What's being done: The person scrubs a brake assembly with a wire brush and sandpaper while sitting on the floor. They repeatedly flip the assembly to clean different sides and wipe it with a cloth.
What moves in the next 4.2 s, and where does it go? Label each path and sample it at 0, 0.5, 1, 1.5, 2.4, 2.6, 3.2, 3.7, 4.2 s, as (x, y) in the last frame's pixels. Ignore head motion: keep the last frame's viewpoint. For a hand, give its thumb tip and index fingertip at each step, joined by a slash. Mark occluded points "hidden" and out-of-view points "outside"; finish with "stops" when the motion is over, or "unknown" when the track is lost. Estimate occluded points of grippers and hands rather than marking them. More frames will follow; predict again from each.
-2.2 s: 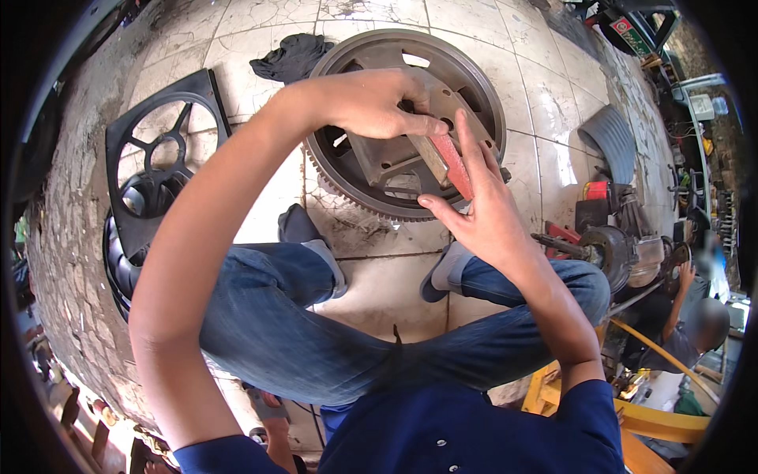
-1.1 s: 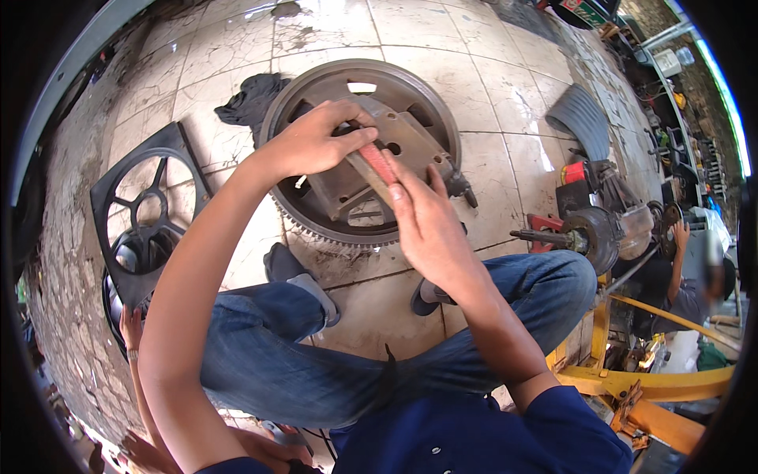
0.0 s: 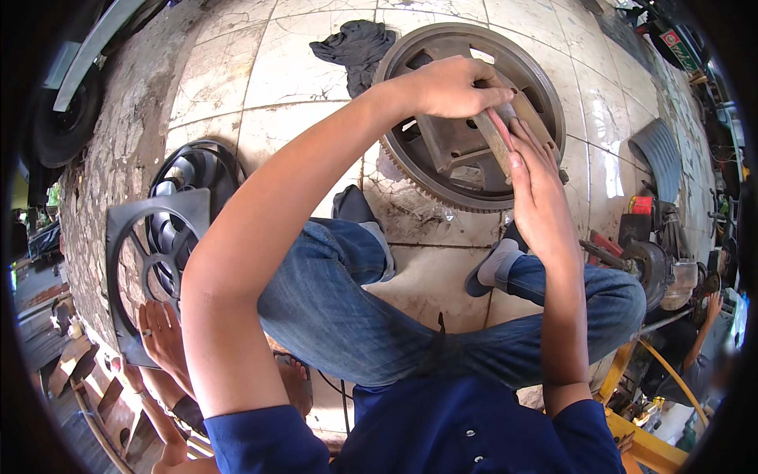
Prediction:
red sandpaper sheet with grey backing: (503, 124) (502, 122) (498, 116) (480, 117) (480, 96) (489, 105) (486, 91) stops
left hand: (505, 98)/(492, 94) (502, 94)/(489, 88) (494, 98)/(490, 91) (461, 95)/(473, 91) (466, 78)/(480, 86) (469, 85)/(483, 91) (471, 81)/(481, 84) (467, 82)/(480, 87) (478, 80)/(480, 79)
right hand: (513, 154)/(508, 130) (482, 191)/(498, 129) (484, 205)/(489, 125) (469, 191)/(478, 129) (457, 178)/(483, 104) (464, 199)/(490, 113) (463, 191)/(480, 104) (470, 195)/(481, 98) (461, 194)/(479, 98)

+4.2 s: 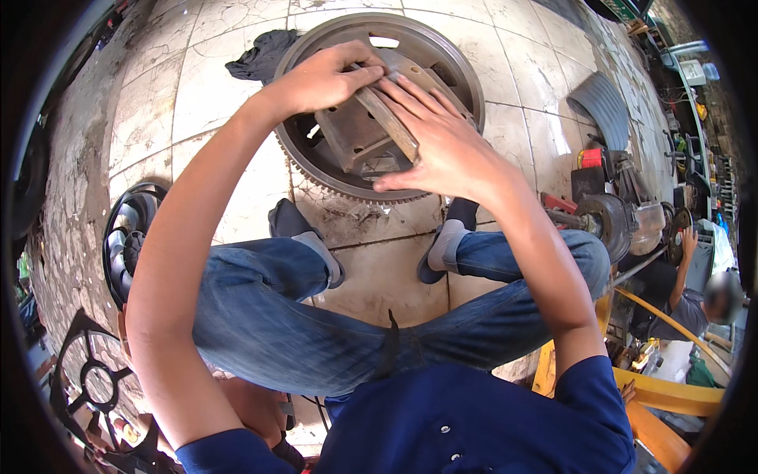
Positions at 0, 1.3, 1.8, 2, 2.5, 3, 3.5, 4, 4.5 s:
red sandpaper sheet with grey backing: (388, 81) (397, 93) (402, 94) (397, 91) stops
left hand: (377, 69)/(383, 67) (381, 78)/(381, 75) (385, 99)/(378, 86) (387, 101)/(380, 83) (388, 93)/(384, 79) (383, 79)/(381, 73) (384, 85)/(381, 75) (388, 87)/(385, 70) (378, 83)/(383, 71)
right hand: (377, 189)/(379, 88) (388, 186)/(391, 104) (387, 183)/(391, 105) (383, 182)/(387, 104) (385, 181)/(390, 98) (385, 183)/(391, 100) (381, 181)/(386, 98) (384, 185)/(390, 108) (382, 193)/(389, 107)

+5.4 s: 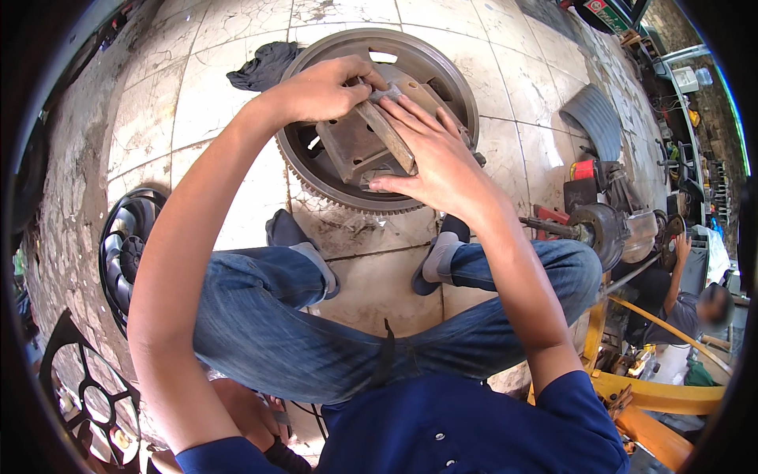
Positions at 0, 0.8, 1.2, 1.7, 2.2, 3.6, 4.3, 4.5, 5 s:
red sandpaper sheet with grey backing: (388, 98) (395, 109) (393, 103) (396, 104) (395, 102) (419, 121) (436, 93) (412, 74) (430, 101)
left hand: (372, 89)/(378, 83) (379, 98)/(383, 90) (375, 91)/(379, 86) (385, 100)/(376, 91) (383, 94)/(384, 85) (413, 130)/(400, 119) (405, 105)/(399, 95) (409, 82)/(400, 61) (407, 91)/(420, 58)
right hand: (374, 187)/(380, 106) (378, 195)/(388, 120) (373, 190)/(386, 111) (374, 192)/(384, 114) (379, 198)/(385, 110) (416, 203)/(412, 129) (466, 123)/(477, 89) (462, 133)/(498, 77) (458, 107)/(445, 87)

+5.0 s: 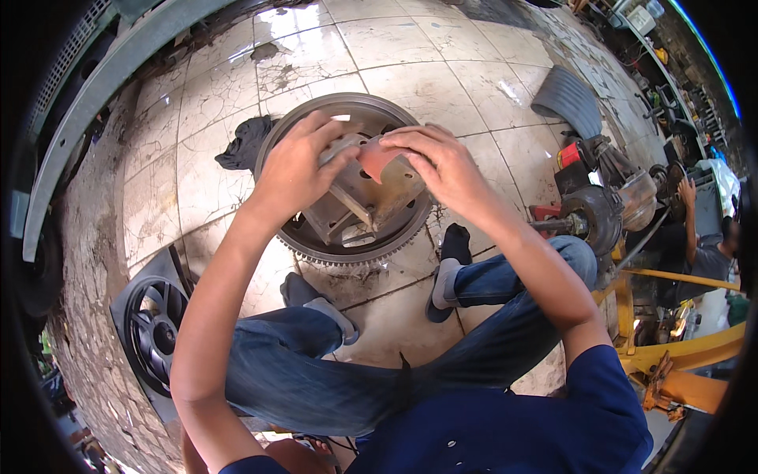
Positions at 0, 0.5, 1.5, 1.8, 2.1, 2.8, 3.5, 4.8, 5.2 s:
red sandpaper sheet with grey backing: (378, 156) (376, 148) (465, 233) (366, 147) (463, 178) (381, 177) (369, 179) (355, 180) (355, 170)
left hand: (355, 155)/(357, 121) (375, 162)/(362, 136) (299, 144)/(296, 127) (298, 143)/(294, 130) (283, 127)/(282, 119) (304, 173)/(320, 149) (321, 187)/(330, 145) (321, 183)/(322, 147) (316, 183)/(326, 147)
right hand: (404, 153)/(387, 140) (386, 140)/(400, 112) (484, 227)/(443, 235) (385, 161)/(348, 155) (480, 193)/(434, 184) (360, 235)/(354, 187) (360, 269)/(353, 180) (361, 258)/(341, 171) (361, 258)/(339, 170)

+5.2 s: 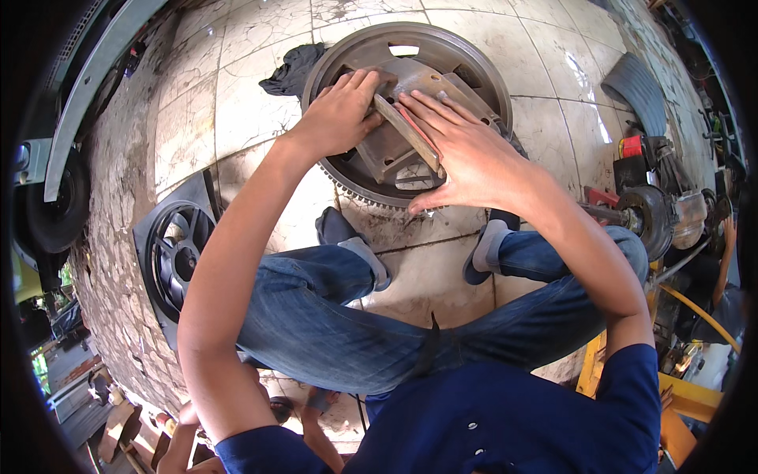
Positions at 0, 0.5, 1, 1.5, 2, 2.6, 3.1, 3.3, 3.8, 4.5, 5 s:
red sandpaper sheet with grey backing: (419, 104) (418, 102) (437, 114) (444, 108) (430, 100) (429, 100) (434, 107) (421, 92) (419, 88) (406, 87) (370, 45)
left hand: (369, 114)/(385, 76) (376, 113)/(382, 74) (386, 111)/(384, 79) (390, 113)/(386, 76) (387, 113)/(383, 77) (383, 114)/(378, 79) (378, 115)/(376, 81) (379, 113)/(379, 74) (369, 111)/(382, 72) (368, 99)/(375, 84) (331, 39)/(339, 42)
right hand: (411, 203)/(400, 101) (409, 200)/(402, 100) (428, 206)/(420, 115) (437, 202)/(425, 112) (422, 194)/(416, 105) (419, 194)/(410, 109) (425, 210)/(419, 122) (412, 197)/(407, 108) (408, 194)/(406, 109) (402, 197)/(405, 107) (431, 114)/(429, 51)

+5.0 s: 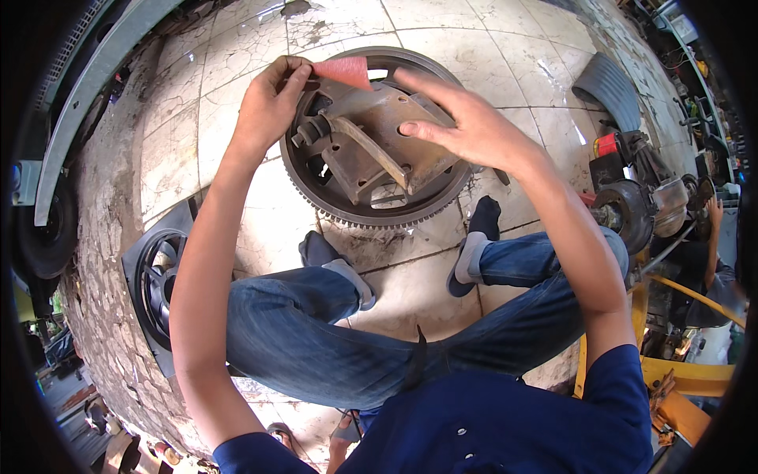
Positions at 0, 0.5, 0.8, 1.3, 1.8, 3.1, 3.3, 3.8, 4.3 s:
red sandpaper sheet with grey backing: (343, 72) (435, 124) (398, 146) (390, 140) (393, 145) (444, 106) (433, 128) (417, 135) (422, 133)
left hand: (306, 68)/(314, 70) (331, 88)/(342, 79) (341, 138)/(365, 105) (354, 145)/(367, 109) (354, 145)/(368, 108) (346, 141)/(356, 96) (333, 147)/(339, 100) (334, 137)/(337, 98) (335, 136)/(336, 98)
right hand: (401, 136)/(398, 75) (441, 144)/(413, 117) (414, 165)/(395, 126) (395, 162)/(394, 128) (403, 164)/(389, 135) (458, 118)/(440, 98) (425, 173)/(406, 146) (403, 163)/(391, 141) (418, 208)/(393, 145)

